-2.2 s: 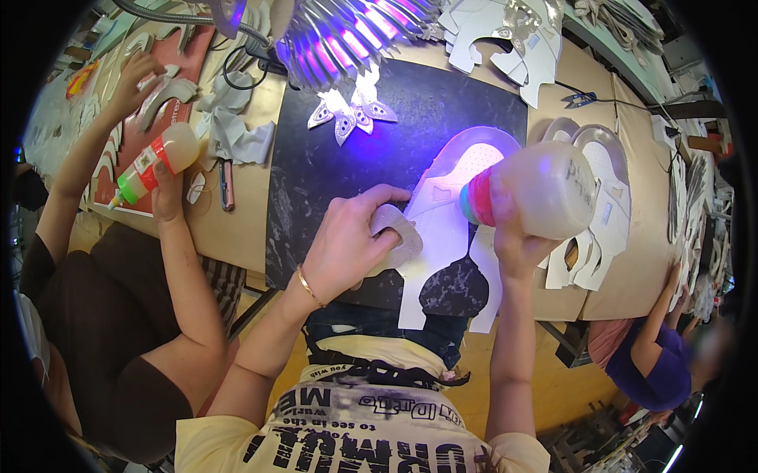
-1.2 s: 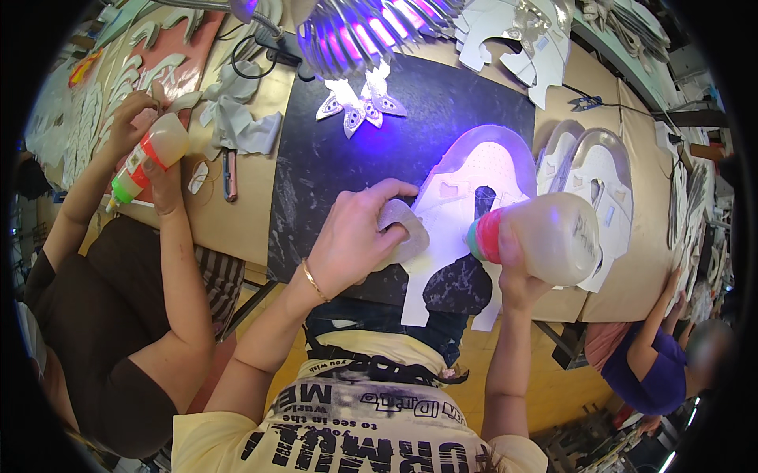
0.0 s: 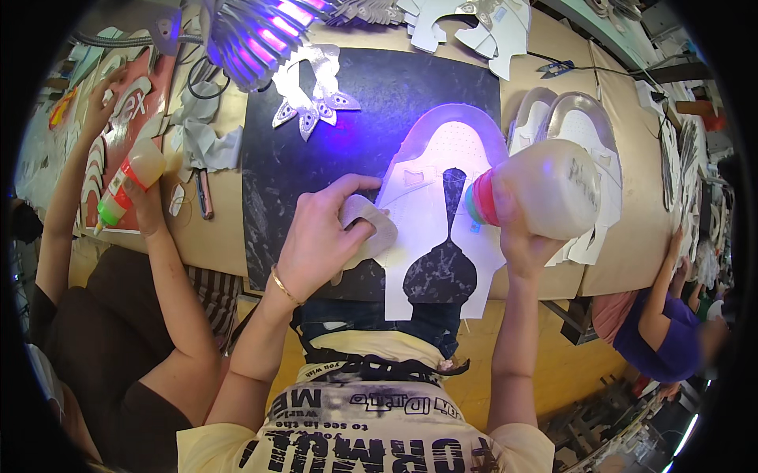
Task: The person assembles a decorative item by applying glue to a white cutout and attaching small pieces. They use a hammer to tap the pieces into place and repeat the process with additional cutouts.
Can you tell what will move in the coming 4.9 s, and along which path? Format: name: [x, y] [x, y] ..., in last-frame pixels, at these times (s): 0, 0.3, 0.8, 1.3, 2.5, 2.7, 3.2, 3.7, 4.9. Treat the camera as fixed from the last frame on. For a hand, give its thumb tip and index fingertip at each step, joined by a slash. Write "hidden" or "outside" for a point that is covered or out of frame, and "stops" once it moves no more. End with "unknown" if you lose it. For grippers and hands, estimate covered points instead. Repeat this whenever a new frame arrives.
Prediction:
translucent glue bottle with red band: [535, 190] [544, 186] [540, 200] [535, 228] [553, 184] [546, 188] [545, 155] [550, 154] [587, 210]
white shoe upper cutout: [436, 207] [433, 203] [432, 205] [432, 206] [432, 205] [432, 204] [430, 204] [429, 203] [390, 209]
silver U-shaped eyelet trim: [372, 228] [372, 222] [373, 222] [373, 223] [373, 222] [374, 222] [376, 223] [376, 222] [334, 239]
left hand: [375, 216]/[373, 187] [375, 212]/[375, 183] [369, 214]/[374, 182] [379, 211]/[374, 182] [366, 216]/[374, 181] [370, 215]/[374, 182] [375, 213]/[378, 178] [377, 212]/[381, 178] [342, 224]/[339, 193]
right hand: [488, 185]/[532, 161] [492, 179]/[531, 161] [493, 192]/[535, 169] [476, 226]/[507, 200] [511, 172]/[560, 159] [494, 184]/[544, 159] [497, 143]/[540, 128] [511, 136]/[548, 129] [583, 197]/[595, 185]

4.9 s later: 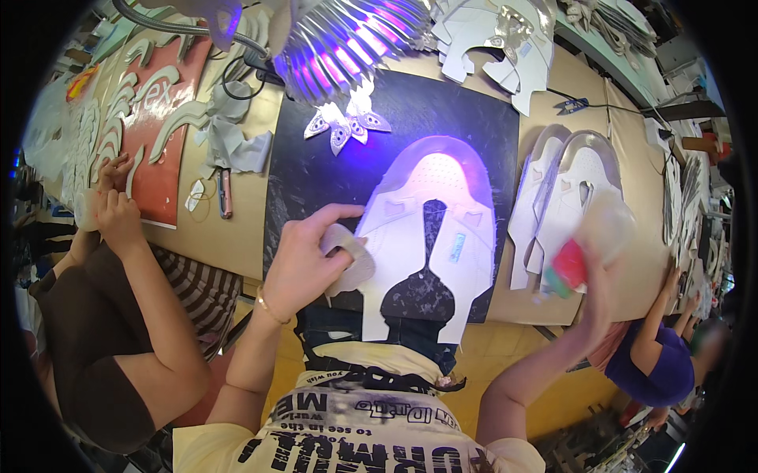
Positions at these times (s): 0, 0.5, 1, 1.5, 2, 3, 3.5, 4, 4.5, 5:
translucent glue bottle with red band: [589, 246] [611, 280] stops
white shoe upper cutout: [411, 234] [397, 236] [397, 236] [397, 236] [397, 236] [422, 185] [444, 206] [387, 205] [385, 201] [381, 199]
silver U-shaped eyelet trim: [351, 257] [342, 287] [412, 294] [422, 221] [417, 207] [423, 209] [430, 209] [417, 237] [413, 238] [410, 234]
left hand: [360, 243]/[359, 212] [343, 294]/[357, 268] [418, 310]/[430, 280] [409, 230]/[407, 220] [405, 213]/[395, 199] [407, 226]/[420, 200] [410, 241]/[409, 204] [401, 242]/[413, 215] [396, 235]/[402, 212] [397, 227]/[397, 212]
right hand: [586, 234]/[598, 222] [625, 272]/[647, 285] [433, 303]/[437, 298] [442, 224]/[445, 218] [438, 206]/[445, 209] [439, 219]/[443, 201] [469, 196]/[478, 164] [443, 271]/[427, 228] [437, 262]/[430, 224] [431, 257]/[418, 212]

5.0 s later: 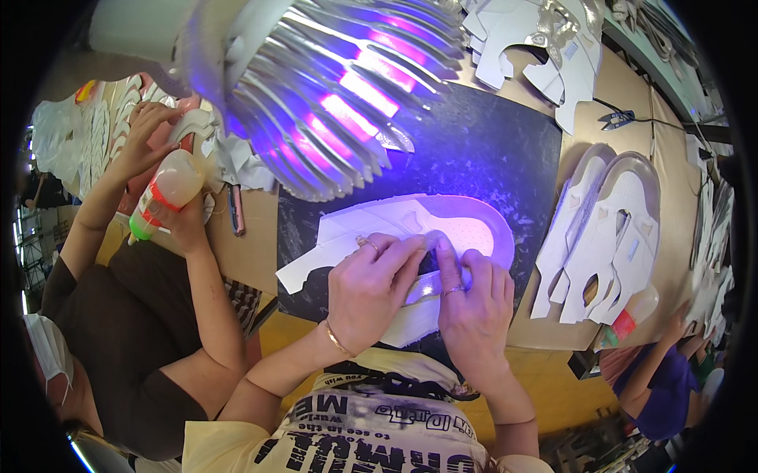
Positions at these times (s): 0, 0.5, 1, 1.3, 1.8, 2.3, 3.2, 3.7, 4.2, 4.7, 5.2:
white shoe upper cutout: [400, 228] [397, 232] [398, 235] [397, 236] [396, 238] [394, 243] [394, 242] [398, 241] [395, 240] [395, 244] [419, 273]
silver U-shaped eyelet trim: [431, 260] [430, 262] [424, 262] [424, 262] [426, 257] [419, 263] [416, 262] [431, 250] [435, 248] [424, 259] [424, 245]
left hand: [418, 253]/[418, 238] [412, 266]/[418, 240] [409, 276]/[409, 254] [402, 271]/[407, 253] [402, 274]/[404, 256] [377, 299]/[384, 274] [376, 297]/[378, 275] [378, 292]/[377, 268] [361, 409]/[351, 407] outside [382, 464]/[394, 468]
right hand: [452, 282]/[442, 238] [449, 278]/[447, 235] [447, 278]/[435, 236] [447, 274]/[436, 237] [444, 278]/[421, 246] [443, 282]/[415, 252] [441, 288]/[408, 259] [423, 298]/[400, 265] [398, 304]/[389, 266] [472, 284]/[506, 265] [432, 202]/[405, 171]

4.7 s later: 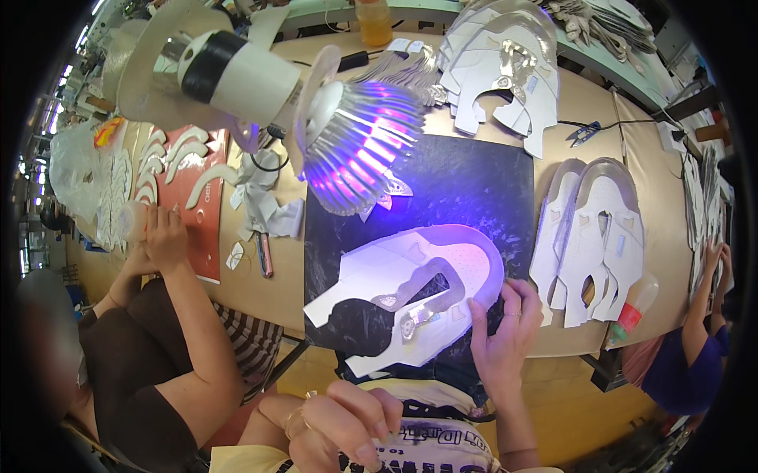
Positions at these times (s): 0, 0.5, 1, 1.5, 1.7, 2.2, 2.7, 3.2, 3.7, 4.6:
white shoe upper cutout: [405, 278] [428, 298] [441, 277] [434, 253] [431, 249] [433, 236] [436, 235] [440, 229] [438, 231] [446, 223]
silver U-shaped eyelet trim: [431, 287] [429, 270] [421, 276] [433, 274] [426, 270] [428, 263] [431, 261] [437, 263] [440, 259] [443, 255]
left hand: outside [409, 459]/[421, 453] [393, 236]/[379, 226] [390, 246]/[374, 244] [381, 261]/[371, 237] [399, 296]/[410, 266] [402, 298]/[412, 266] [407, 289]/[417, 285] [409, 283]/[417, 281] [423, 279]/[424, 266]
right hand: [476, 303]/[504, 282] [431, 234]/[406, 210] [451, 274]/[464, 261] [456, 296]/[445, 271] [452, 275]/[451, 251] [428, 260]/[443, 251] [429, 256]/[445, 249] [432, 253]/[446, 242] [432, 253]/[446, 240] [436, 245]/[451, 232]

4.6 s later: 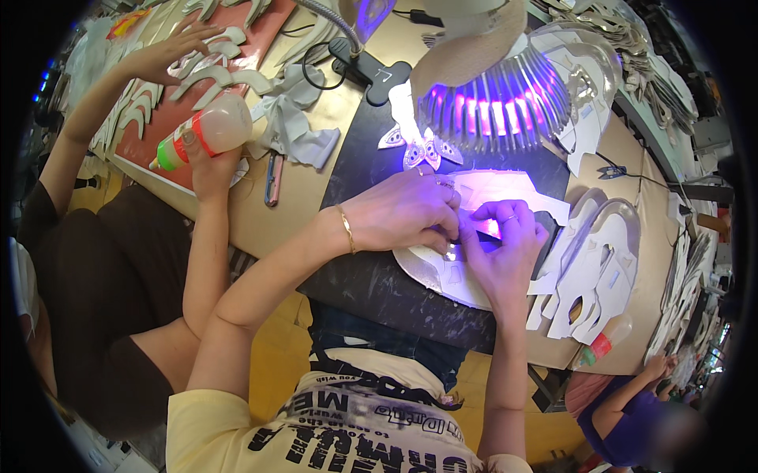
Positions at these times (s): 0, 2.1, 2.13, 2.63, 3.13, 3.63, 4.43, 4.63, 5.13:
white shoe upper cutout: [480, 203] [478, 224] [479, 224] [480, 219] [484, 216] stops
left hand: [443, 251]/[445, 238] [416, 267]/[446, 238] [416, 265]/[446, 236] [421, 261]/[446, 216] [418, 261]/[449, 212] [417, 260]/[445, 214] [413, 257]/[451, 212] [419, 257]/[459, 215] [430, 252]/[459, 216]
right hand: [462, 222]/[480, 213] [460, 234]/[467, 226] [461, 233]/[468, 225] [464, 228]/[472, 222] [467, 226]/[475, 221] [483, 230]/[490, 225] [481, 237]/[478, 218] [476, 249]/[474, 222] [480, 257]/[477, 221]

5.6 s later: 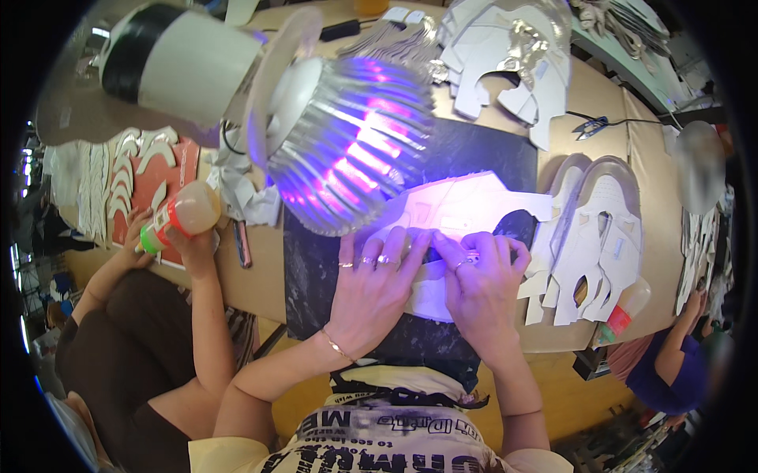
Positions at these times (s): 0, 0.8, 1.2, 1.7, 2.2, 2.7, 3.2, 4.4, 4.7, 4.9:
white shoe upper cutout: [450, 221] [426, 223] [426, 228] [425, 217] [438, 236] [438, 245] [441, 246] [443, 243] stops
silver U-shaped eyelet trim: [432, 257] [416, 249] [415, 258] [407, 254] [430, 264] [434, 278] [444, 271] [454, 264] stops
left hand: [394, 276]/[425, 233] [390, 246]/[383, 216] [390, 273]/[386, 237] [397, 278]/[397, 238] [411, 283]/[418, 250] [417, 293]/[422, 257] [418, 297]/[429, 257] [421, 301]/[436, 259] [435, 296]/[449, 252] [438, 296]/[450, 249]
right hand: [450, 263]/[437, 235] [442, 242]/[454, 206] [434, 248]/[456, 199] [416, 254]/[421, 233] [441, 268]/[443, 256] [456, 281]/[454, 274] [459, 256]/[463, 251] [471, 253]/[477, 235] [468, 255]/[474, 234] [467, 256]/[469, 236]

